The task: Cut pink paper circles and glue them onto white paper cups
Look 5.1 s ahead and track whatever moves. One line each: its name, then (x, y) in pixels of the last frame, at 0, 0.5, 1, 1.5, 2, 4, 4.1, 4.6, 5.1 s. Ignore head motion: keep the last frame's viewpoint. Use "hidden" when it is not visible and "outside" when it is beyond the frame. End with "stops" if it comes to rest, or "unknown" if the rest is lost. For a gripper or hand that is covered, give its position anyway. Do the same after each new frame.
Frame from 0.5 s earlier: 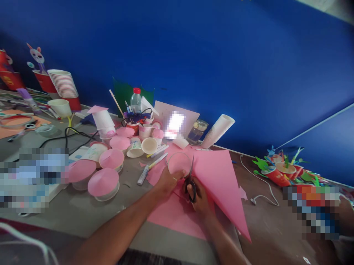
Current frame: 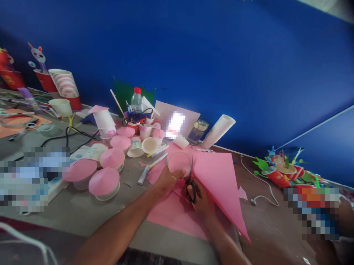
large pink paper sheet: (217, 183) (216, 182) (214, 181) (212, 181) (211, 181) (212, 189) stops

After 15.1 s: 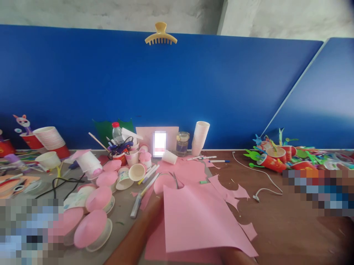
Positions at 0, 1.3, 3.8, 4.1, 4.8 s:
large pink paper sheet: (200, 219) (200, 219) (200, 219) (200, 219) (235, 194)

